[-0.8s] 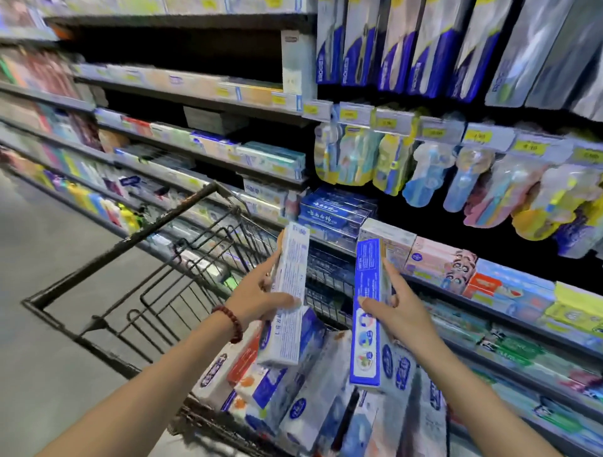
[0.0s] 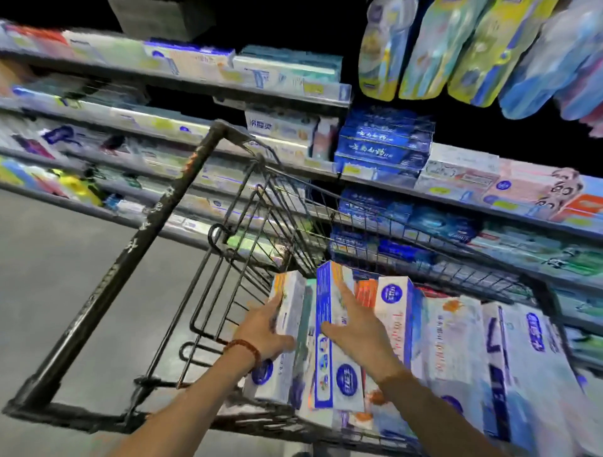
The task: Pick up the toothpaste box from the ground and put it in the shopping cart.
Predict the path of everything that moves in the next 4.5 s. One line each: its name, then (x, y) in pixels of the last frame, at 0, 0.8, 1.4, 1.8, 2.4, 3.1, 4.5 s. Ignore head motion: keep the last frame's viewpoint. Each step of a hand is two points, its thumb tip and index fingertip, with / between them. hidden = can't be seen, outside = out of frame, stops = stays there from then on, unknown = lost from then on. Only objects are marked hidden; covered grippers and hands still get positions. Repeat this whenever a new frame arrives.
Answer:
white and blue toothpaste box: (278, 337) (266, 373) stops
white and blue toothpaste box: (337, 337) (295, 352) stops
white and blue toothpaste box: hidden (565, 390) (565, 390) (565, 390) (565, 390) (565, 390) outside
left hand: (301, 347)/(285, 291) (330, 272)/(323, 236) outside outside outside outside outside
right hand: (318, 322)/(337, 273) (389, 285)/(399, 257) unknown

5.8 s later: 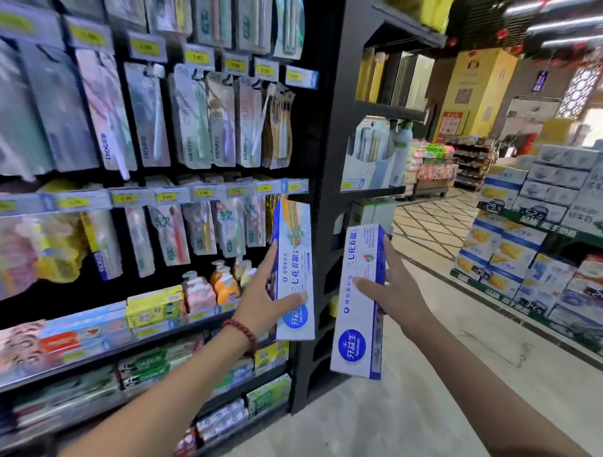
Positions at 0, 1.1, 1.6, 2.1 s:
white and blue toothpaste box: (361, 302) outside hidden hidden
right hand: (354, 276)/(371, 232) outside outside unknown

